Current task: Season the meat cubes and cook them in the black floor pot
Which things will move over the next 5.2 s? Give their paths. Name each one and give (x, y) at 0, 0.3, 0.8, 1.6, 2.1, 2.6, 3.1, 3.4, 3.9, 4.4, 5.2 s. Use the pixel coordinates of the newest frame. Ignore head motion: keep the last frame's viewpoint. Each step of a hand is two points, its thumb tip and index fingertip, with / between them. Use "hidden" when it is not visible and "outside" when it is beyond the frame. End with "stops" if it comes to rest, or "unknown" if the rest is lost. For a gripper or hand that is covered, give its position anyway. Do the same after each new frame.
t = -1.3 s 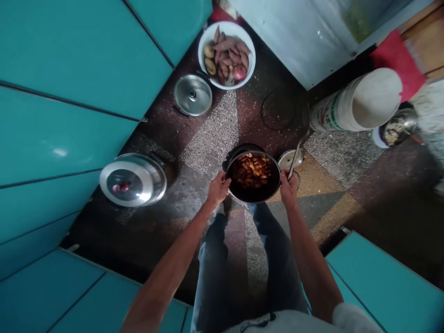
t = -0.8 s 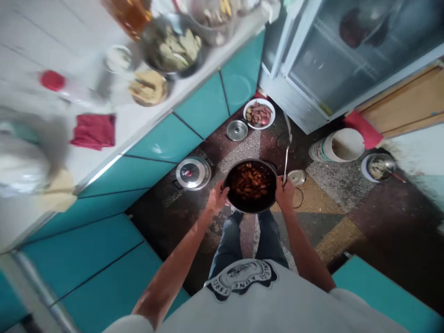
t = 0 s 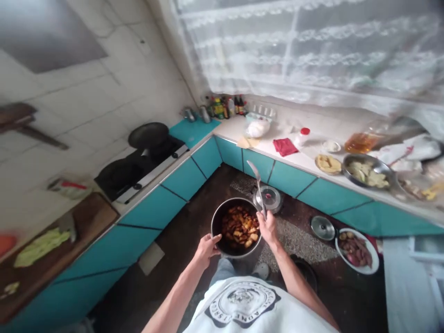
dark inner pot of meat cubes: (237, 228) (192, 236) (141, 265) outside outside outside outside outside outside outside outside
metal spatula with black handle: (259, 189) (200, 190) (131, 220) outside outside outside outside outside outside outside outside
left hand: (226, 231)/(217, 237) (179, 256)/(173, 257) (136, 302)/(127, 309) outside outside outside outside outside outside outside outside
right hand: (259, 211)/(261, 215) (201, 212)/(212, 214) (143, 237)/(157, 232) outside outside outside outside outside outside outside outside

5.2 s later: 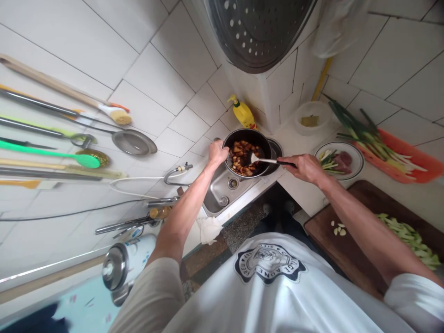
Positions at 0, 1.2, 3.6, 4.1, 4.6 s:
metal spatula with black handle: (271, 161) (267, 161) (263, 148) (263, 148) hidden
right hand: (285, 165)/(278, 158) (277, 164)/(271, 158) (270, 150)/(267, 146) (269, 150)/(266, 146) (255, 147)/(258, 141)

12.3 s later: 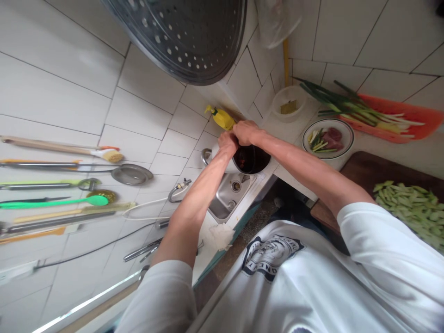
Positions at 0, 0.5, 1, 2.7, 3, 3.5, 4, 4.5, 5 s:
dark inner pot of meat cubes: (240, 154) (240, 153) (241, 153) hidden (227, 174) (233, 208) (221, 215) (218, 195) (218, 190)
metal spatula with black handle: hidden hidden hidden (233, 131) (244, 148) (228, 218) (227, 223) (229, 203) (221, 203)
right hand: (240, 141)/(238, 135) (235, 143)/(236, 135) (242, 140)/(239, 135) (237, 135)/(239, 130) (256, 144)/(250, 139) (243, 225)/(244, 212) (234, 234)/(236, 222) (230, 181)/(235, 179) (223, 154)/(225, 151)

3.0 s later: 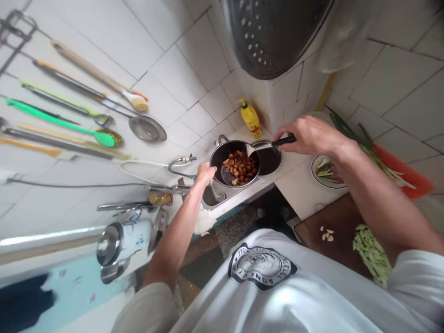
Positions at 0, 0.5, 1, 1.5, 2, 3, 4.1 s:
dark inner pot of meat cubes: (235, 165) (227, 197) (213, 200) (216, 181) (216, 177) (226, 172) hidden
metal spatula with black handle: (268, 145) (228, 201) (218, 208) (223, 192) (214, 189) (224, 184) hidden
left hand: (218, 169)/(218, 167) (213, 213)/(212, 212) (205, 215)/(203, 214) (209, 193)/(205, 194) (207, 187)/(205, 187) (215, 181)/(212, 181) unknown
right hand: (281, 146)/(276, 140) (242, 211)/(244, 201) (222, 220)/(227, 211) (235, 172)/(238, 172) (235, 146)/(237, 144) (238, 151)/(240, 151) (238, 151)/(241, 151)

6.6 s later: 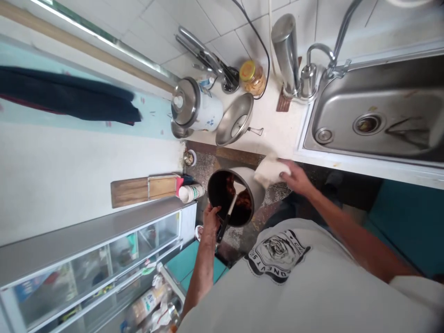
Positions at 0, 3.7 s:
dark inner pot of meat cubes: (234, 196) (244, 217)
metal spatula with black handle: (230, 209) (251, 231)
white dishcloth: (271, 171) (280, 127)
left hand: (222, 207)/(218, 203) (241, 233)/(239, 236)
right hand: (278, 173)/(273, 161) (282, 128)/(285, 123)

